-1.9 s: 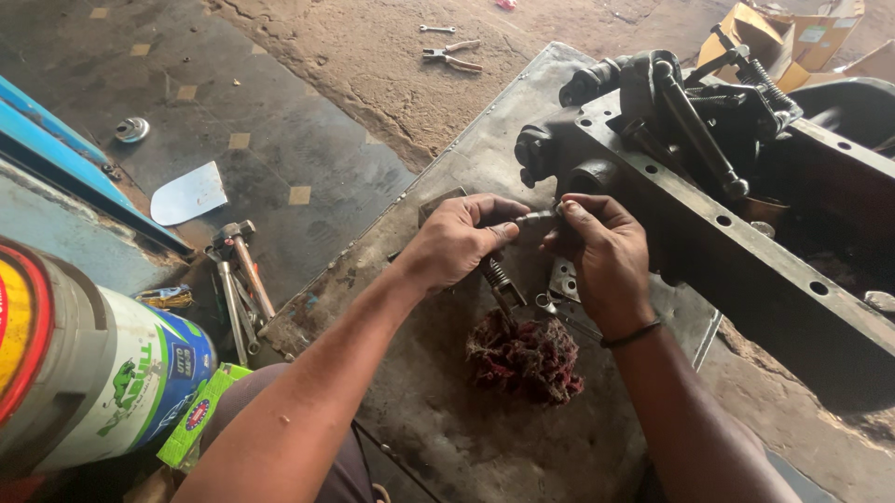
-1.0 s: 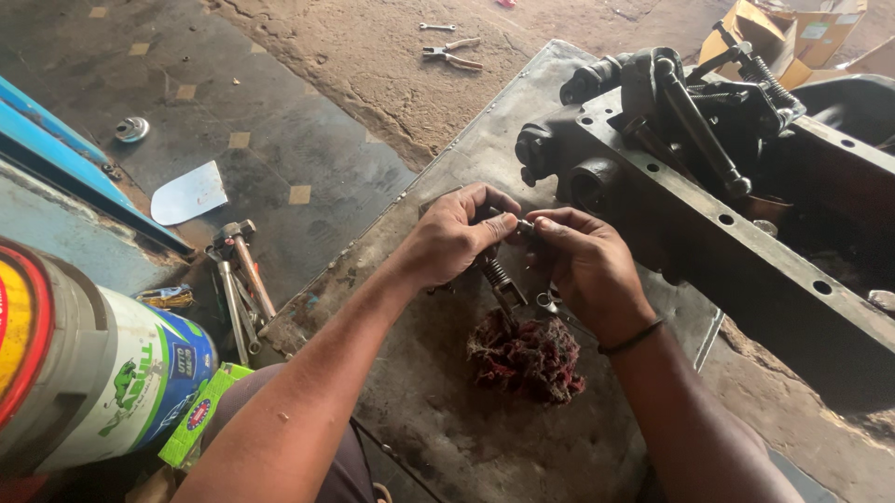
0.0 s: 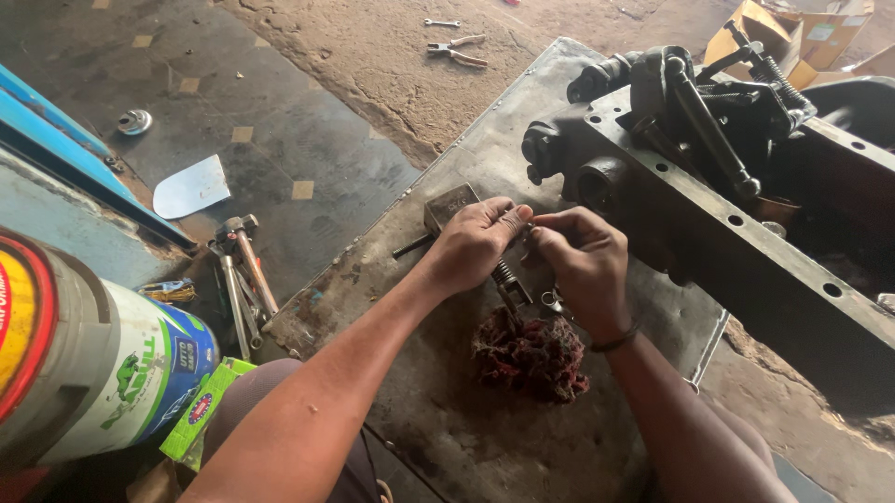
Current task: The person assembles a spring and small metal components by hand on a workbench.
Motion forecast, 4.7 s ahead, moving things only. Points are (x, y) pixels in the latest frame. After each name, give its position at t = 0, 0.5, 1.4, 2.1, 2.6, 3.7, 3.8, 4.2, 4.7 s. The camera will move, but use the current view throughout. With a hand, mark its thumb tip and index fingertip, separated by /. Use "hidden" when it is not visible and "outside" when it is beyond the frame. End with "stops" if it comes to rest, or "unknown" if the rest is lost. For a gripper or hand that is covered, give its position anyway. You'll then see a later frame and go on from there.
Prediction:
left hand: (523, 208)/(516, 236) (528, 208)/(519, 236) (527, 203)/(517, 238) (527, 206)/(517, 239) (531, 203)/(523, 252) (516, 205)/(529, 224) (526, 208)/(534, 233) stops

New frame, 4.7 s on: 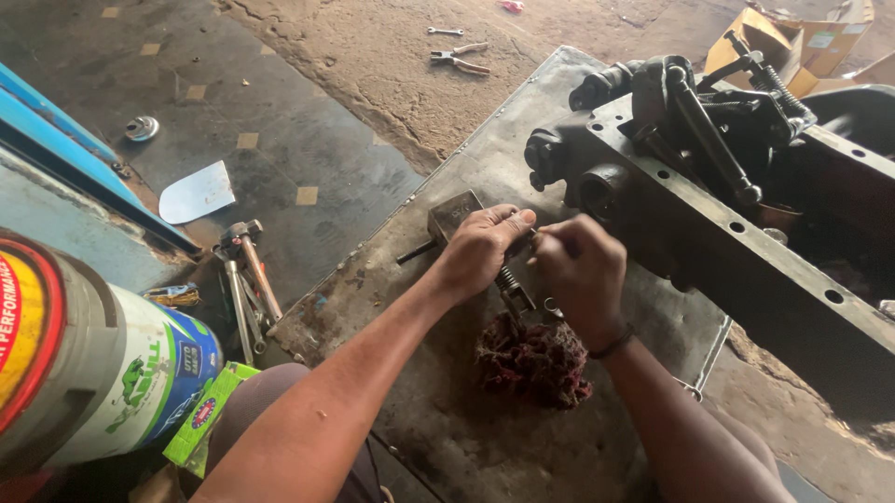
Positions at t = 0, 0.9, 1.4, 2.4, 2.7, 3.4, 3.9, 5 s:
right hand: (542, 241)/(541, 238) (544, 234)/(545, 232) (546, 229)/(542, 232) (552, 226)/(550, 229) (543, 241)/(547, 234) (547, 230)/(540, 231) (551, 227)/(546, 230) (539, 230)/(535, 229)

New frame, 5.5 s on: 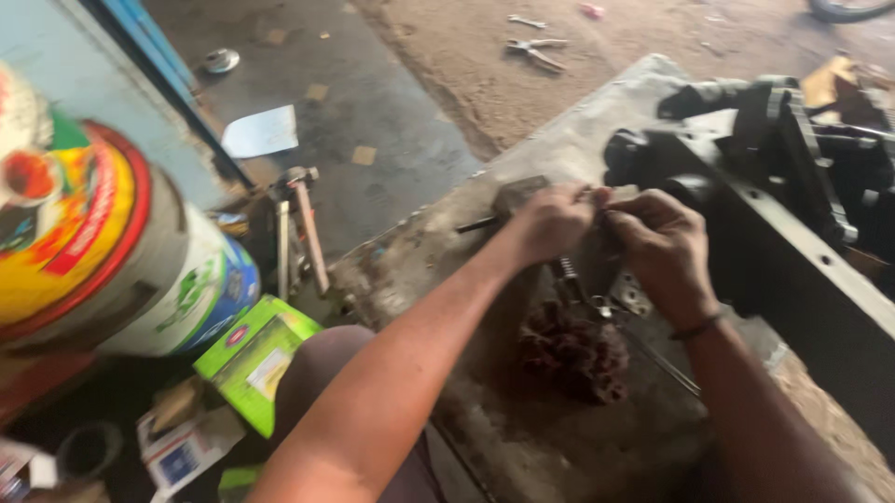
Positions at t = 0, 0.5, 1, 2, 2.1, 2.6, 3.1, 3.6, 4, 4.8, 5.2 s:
small cylindrical metal valve part: (594, 210) (597, 195) (567, 211) (559, 213) stops
thin dark metal pin tool: (607, 214) (607, 194) (580, 213) (580, 224) (584, 223) (577, 208) stops
left hand: (612, 199)/(592, 201) (610, 171)/(600, 193) (586, 183)/(580, 214) (576, 185)/(583, 208) (575, 185)/(573, 216) (573, 184)/(570, 214) (568, 182)/(570, 212) (572, 183)/(577, 210) (566, 183)/(566, 214) stops
right hand: (614, 211)/(609, 210) (615, 201)/(608, 198) (595, 211)/(587, 207) (589, 213)/(591, 212) (592, 206)/(588, 211) (592, 210)/(589, 208) (574, 215)/(573, 216) (573, 220)/(574, 218) (570, 216)/(571, 219) (584, 212)/(579, 212) (580, 213)/(581, 212)

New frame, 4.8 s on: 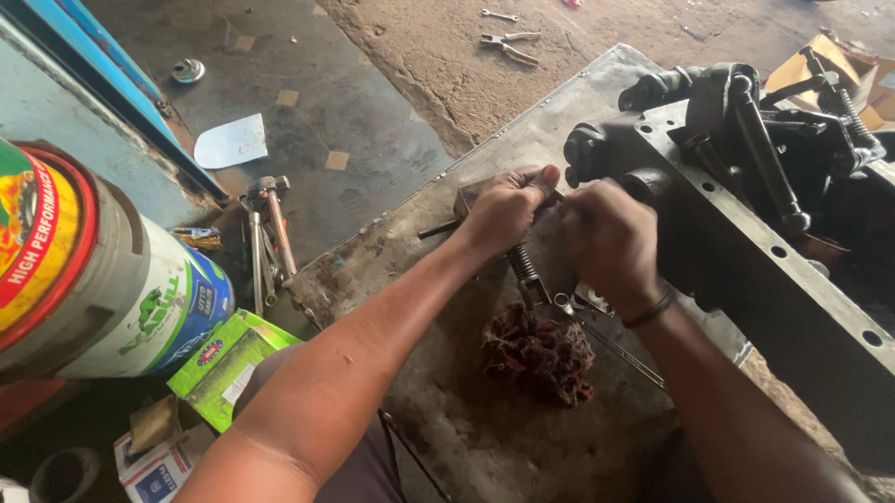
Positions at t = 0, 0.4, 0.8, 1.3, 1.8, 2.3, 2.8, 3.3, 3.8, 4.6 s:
thin dark metal pin tool: (561, 197) (560, 196) (562, 198) (567, 204) (559, 198) (562, 202) (569, 209) (564, 200) (575, 213) (564, 201)

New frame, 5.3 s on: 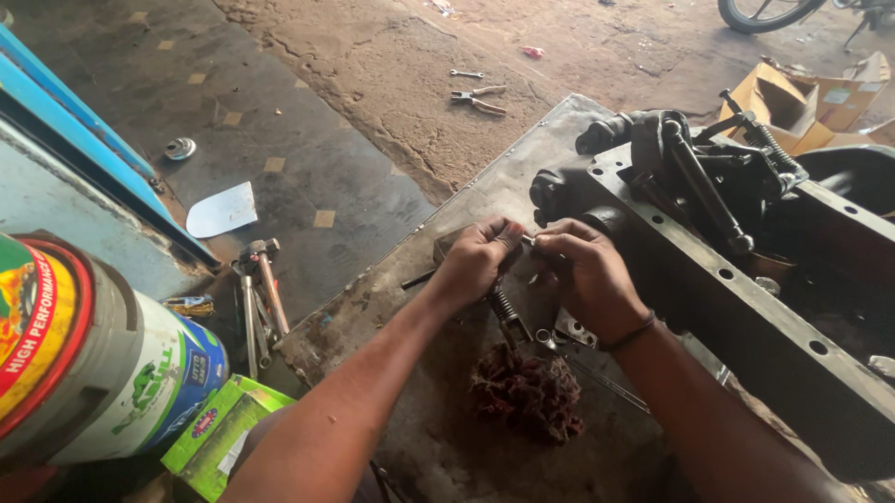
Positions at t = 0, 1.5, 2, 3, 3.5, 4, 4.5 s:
left hand: (520, 224)/(529, 242) (522, 225)/(517, 256) (518, 227)/(523, 248) (510, 224)/(517, 248) stops
right hand: (549, 238)/(546, 234) (542, 237)/(541, 241) (538, 238)/(537, 242) (531, 246)/(529, 245) (522, 260)/(525, 257) (529, 245)/(528, 247) (536, 239)/(536, 239)

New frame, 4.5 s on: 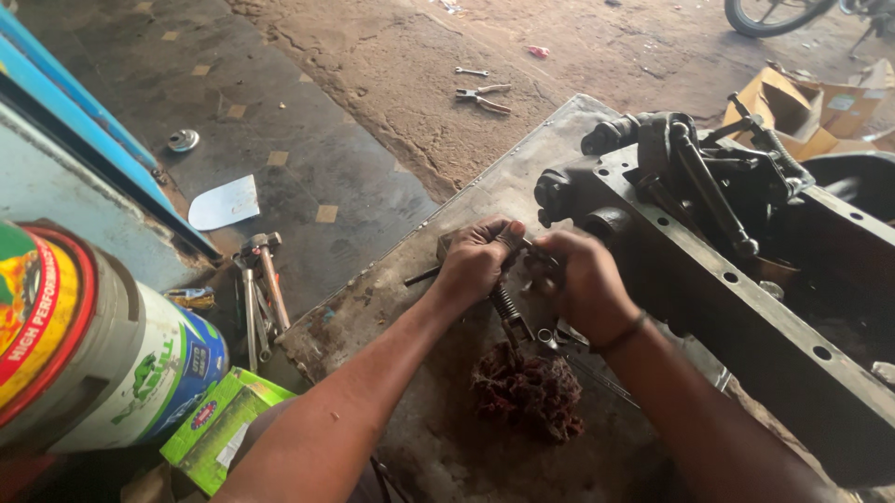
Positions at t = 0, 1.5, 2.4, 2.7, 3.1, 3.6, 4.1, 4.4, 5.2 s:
thin dark metal pin tool: (537, 251) (532, 251) (526, 240) (533, 250) (532, 250) (535, 230) (529, 248) (529, 247) (537, 258)
left hand: (519, 225)/(519, 251) (517, 222)/(518, 249) (517, 221)/(521, 243) (519, 219)/(518, 246) (515, 220)/(522, 244) (492, 202)/(519, 250) (523, 230)/(528, 250) (517, 234)/(523, 247) (519, 225)/(520, 251)
right hand: (540, 238)/(540, 238) (543, 245)/(541, 244) (541, 242)/(539, 240) (544, 242)/(538, 244) (536, 241)/(534, 240) (549, 242)/(553, 237) (533, 253)/(534, 250) (527, 260)/(528, 256) (542, 245)/(540, 246)

